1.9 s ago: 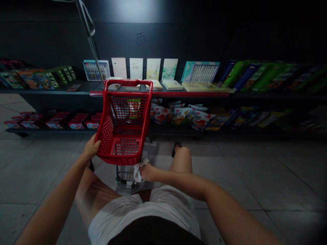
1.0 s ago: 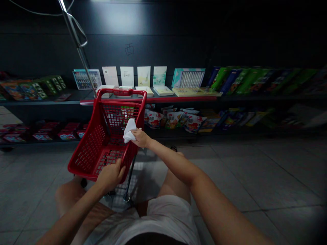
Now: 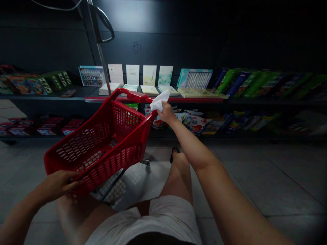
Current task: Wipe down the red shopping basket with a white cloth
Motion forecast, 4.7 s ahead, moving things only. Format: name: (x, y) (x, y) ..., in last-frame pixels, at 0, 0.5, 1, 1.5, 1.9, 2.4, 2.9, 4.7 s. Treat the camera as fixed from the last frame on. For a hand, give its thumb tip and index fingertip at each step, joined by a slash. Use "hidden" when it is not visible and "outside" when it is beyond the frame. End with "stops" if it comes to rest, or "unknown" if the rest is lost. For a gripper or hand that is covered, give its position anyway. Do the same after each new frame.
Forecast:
small red shopping cart: (104, 142) (102, 141) (112, 137) (124, 133) (123, 133) (118, 133) (116, 135) (116, 139)
white cloth: (160, 101) (146, 117) (166, 116) (171, 125) (155, 150) (154, 149) (154, 149) (147, 161)
left hand: (83, 181)/(82, 181) (122, 146)/(115, 147) (125, 144)/(120, 148) (134, 142)/(128, 145) (133, 141)/(127, 144) (133, 140)/(126, 143) (131, 141)/(125, 144) (138, 159)/(136, 134)
right hand: (156, 109)/(156, 106) (144, 128)/(142, 125) (159, 120)/(162, 112) (163, 128)/(167, 119) (149, 154)/(155, 146) unknown

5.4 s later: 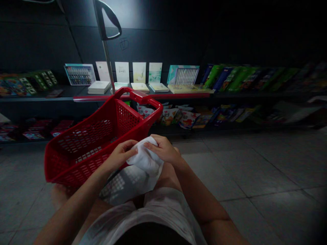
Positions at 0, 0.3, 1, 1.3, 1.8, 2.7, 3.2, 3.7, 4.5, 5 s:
white cloth: (145, 155) (147, 156) (153, 163) (153, 149) (148, 173) (140, 155) (146, 156) (137, 147) (124, 135) (145, 121)
left hand: (138, 151)/(140, 148) (140, 165)/(143, 159) (138, 169)/(140, 171) (134, 165)/(137, 164) (139, 172)/(144, 162) (141, 158)/(140, 148) (146, 165)/(144, 158) (137, 153)/(137, 153) (116, 150)/(114, 148) (118, 151)/(114, 151)
right hand: (144, 143)/(148, 150) (149, 142)/(146, 149) (158, 128)/(162, 137) (164, 127)/(170, 137) (147, 157)/(143, 160) (141, 153)/(141, 155) (145, 148)/(141, 146) unknown

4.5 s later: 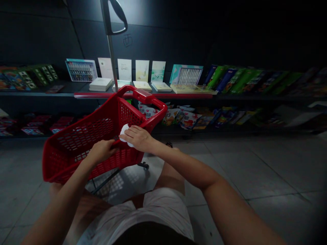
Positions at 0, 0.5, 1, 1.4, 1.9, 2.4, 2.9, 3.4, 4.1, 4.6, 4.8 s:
small red shopping cart: (103, 134) (105, 136) (108, 136) (113, 136) (118, 136) (117, 138) (114, 139) (106, 140) (100, 138) (103, 139) (109, 139)
white cloth: (126, 134) (147, 121) (166, 132) (156, 148) (144, 143) (141, 135) (128, 136) (136, 101) (98, 159) (133, 121) (152, 120)
right hand: (129, 139)/(121, 138) (158, 128)/(150, 124) (178, 134)/(169, 133) (171, 149)/(163, 150) (163, 145)/(154, 145) (160, 141)/(148, 140) (135, 134)/(126, 137) (147, 112)/(134, 109) (107, 158)/(105, 159) (135, 123)/(132, 125) (154, 121)/(143, 119)

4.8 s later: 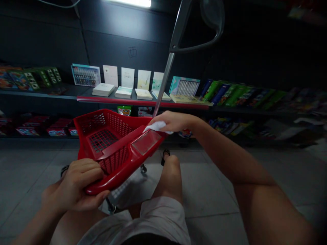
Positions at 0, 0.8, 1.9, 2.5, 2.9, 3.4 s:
small red shopping cart: (117, 143) (123, 140) (112, 140) (108, 141) (112, 142) (117, 144)
white cloth: (156, 127) (167, 126) (167, 120) (144, 116) (172, 59) (151, 137)
left hand: (107, 187)/(101, 186) (130, 172)/(128, 142) (104, 173)/(111, 143) (99, 173)/(107, 144) (103, 177)/(110, 147) (87, 178)/(102, 152)
right hand: (158, 128)/(147, 125) (172, 135)/(164, 127) (171, 124)/(170, 113) (148, 118)/(147, 106) (181, 52)/(167, 57) (158, 134)/(153, 126)

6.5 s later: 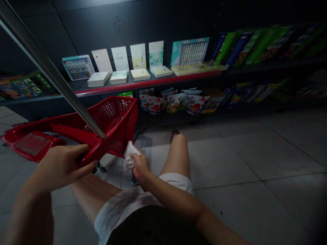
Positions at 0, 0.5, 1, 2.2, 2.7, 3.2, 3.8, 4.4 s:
small red shopping cart: (92, 133) (92, 131) (91, 129) (87, 133) (85, 136) (82, 140) (90, 137) (86, 138)
white cloth: (131, 154) (130, 121) (127, 139) (120, 118) (125, 124) (121, 127) (150, 112) (121, 149)
left hand: (94, 162)/(91, 159) (95, 162)/(91, 161) (92, 163)/(92, 158) (83, 172)/(84, 168) unknown
right hand: (130, 154)/(130, 148) (131, 133)/(127, 124) (131, 145)/(127, 136) (125, 122)/(119, 119) (130, 126)/(124, 123) (126, 134)/(119, 128) (151, 116)/(151, 110) (124, 160)/(118, 158)

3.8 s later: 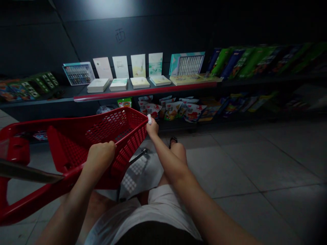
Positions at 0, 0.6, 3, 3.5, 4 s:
small red shopping cart: (87, 146) (82, 147) (81, 152) (81, 151) (83, 153)
white cloth: (149, 120) (119, 158) (137, 170) hidden hidden
left hand: (114, 146)/(110, 150) (109, 143)/(106, 147) (109, 149)/(109, 152) (110, 148)/(109, 152) (109, 154)/(110, 157)
right hand: (150, 124)/(150, 118) (121, 170)/(115, 167) (133, 167)/(131, 162) unknown

